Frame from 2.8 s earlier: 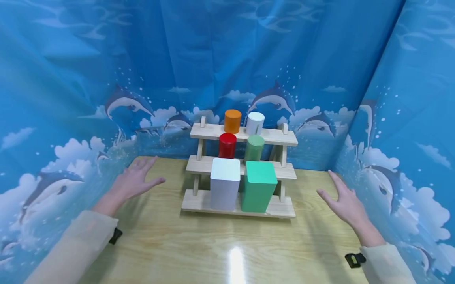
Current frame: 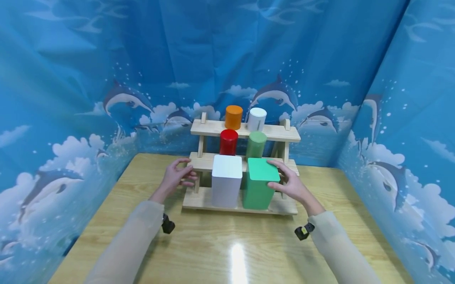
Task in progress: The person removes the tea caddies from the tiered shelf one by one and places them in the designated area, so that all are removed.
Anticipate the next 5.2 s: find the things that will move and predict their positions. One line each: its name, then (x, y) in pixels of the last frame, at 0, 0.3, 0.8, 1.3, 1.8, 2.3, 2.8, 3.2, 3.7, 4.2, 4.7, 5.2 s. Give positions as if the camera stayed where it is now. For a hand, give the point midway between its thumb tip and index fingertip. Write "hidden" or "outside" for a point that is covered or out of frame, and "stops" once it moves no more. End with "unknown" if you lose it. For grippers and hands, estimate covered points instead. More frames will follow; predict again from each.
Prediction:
green square tea caddy: (261, 182) (261, 183) (267, 186) (273, 198) (267, 204) (256, 210) (243, 213) (230, 215) (212, 217) (201, 214) (198, 215) (197, 215)
right hand: (267, 171) (267, 172) (275, 178) (283, 189) (277, 196) (266, 203) (252, 208) (237, 211) (218, 214) (207, 212) stops

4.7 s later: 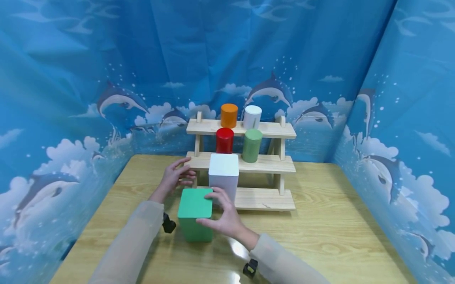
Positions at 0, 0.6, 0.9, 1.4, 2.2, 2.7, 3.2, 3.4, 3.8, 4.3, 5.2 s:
right hand: (201, 209) (202, 210) (203, 209) (215, 207) (234, 202) (243, 196) (244, 185) (244, 181) (241, 171) (236, 166) (229, 165)

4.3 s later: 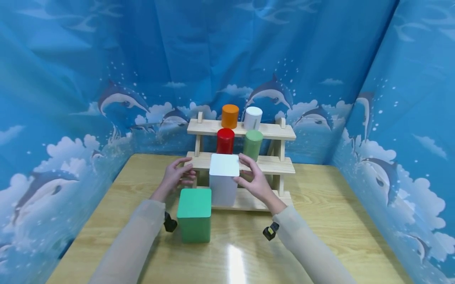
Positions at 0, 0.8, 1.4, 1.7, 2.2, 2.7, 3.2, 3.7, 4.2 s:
white square tea caddy: (224, 178) (224, 179) (229, 180) (231, 182) (240, 184) (247, 193) (248, 204) (238, 209) (231, 212)
right hand: (237, 166) (230, 166) (235, 170) (239, 173) (247, 180) (255, 189) (257, 199) (245, 205) (239, 208)

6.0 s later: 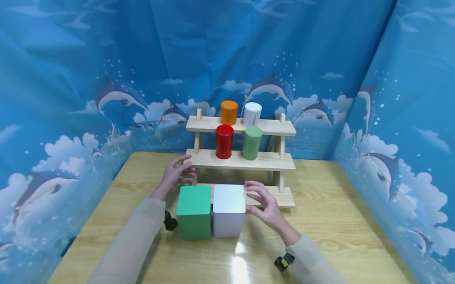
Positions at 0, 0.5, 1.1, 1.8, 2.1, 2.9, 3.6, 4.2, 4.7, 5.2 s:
pale green cylindrical tea caddy: (252, 142) (252, 142) (252, 142) (252, 142) (252, 142) (252, 143) (251, 148) (254, 154) (256, 158) (258, 165)
right hand: (246, 197) (253, 184) (259, 166) (263, 144) (259, 137) (253, 135) (253, 140) (257, 146) (260, 150) (262, 157)

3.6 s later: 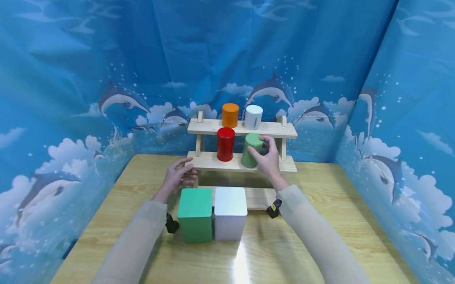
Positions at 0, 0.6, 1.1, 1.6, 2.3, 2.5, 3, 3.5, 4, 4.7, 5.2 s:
pale green cylindrical tea caddy: (252, 150) (255, 156) (257, 160) (259, 167) (266, 183) (268, 189) (267, 204) (263, 213) (258, 217) (255, 219) (255, 218)
right hand: (254, 142) (258, 149) (261, 152) (263, 159) (271, 176) (273, 182) (272, 200) (268, 209) (262, 215) (260, 217) (265, 213)

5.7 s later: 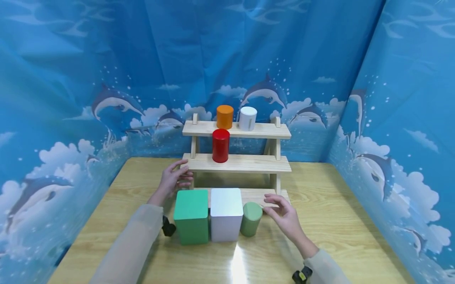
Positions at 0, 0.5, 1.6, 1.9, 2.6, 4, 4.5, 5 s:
right hand: (266, 205) (263, 196) (255, 175) (253, 170) (242, 158) (224, 137) (221, 139) (220, 141)

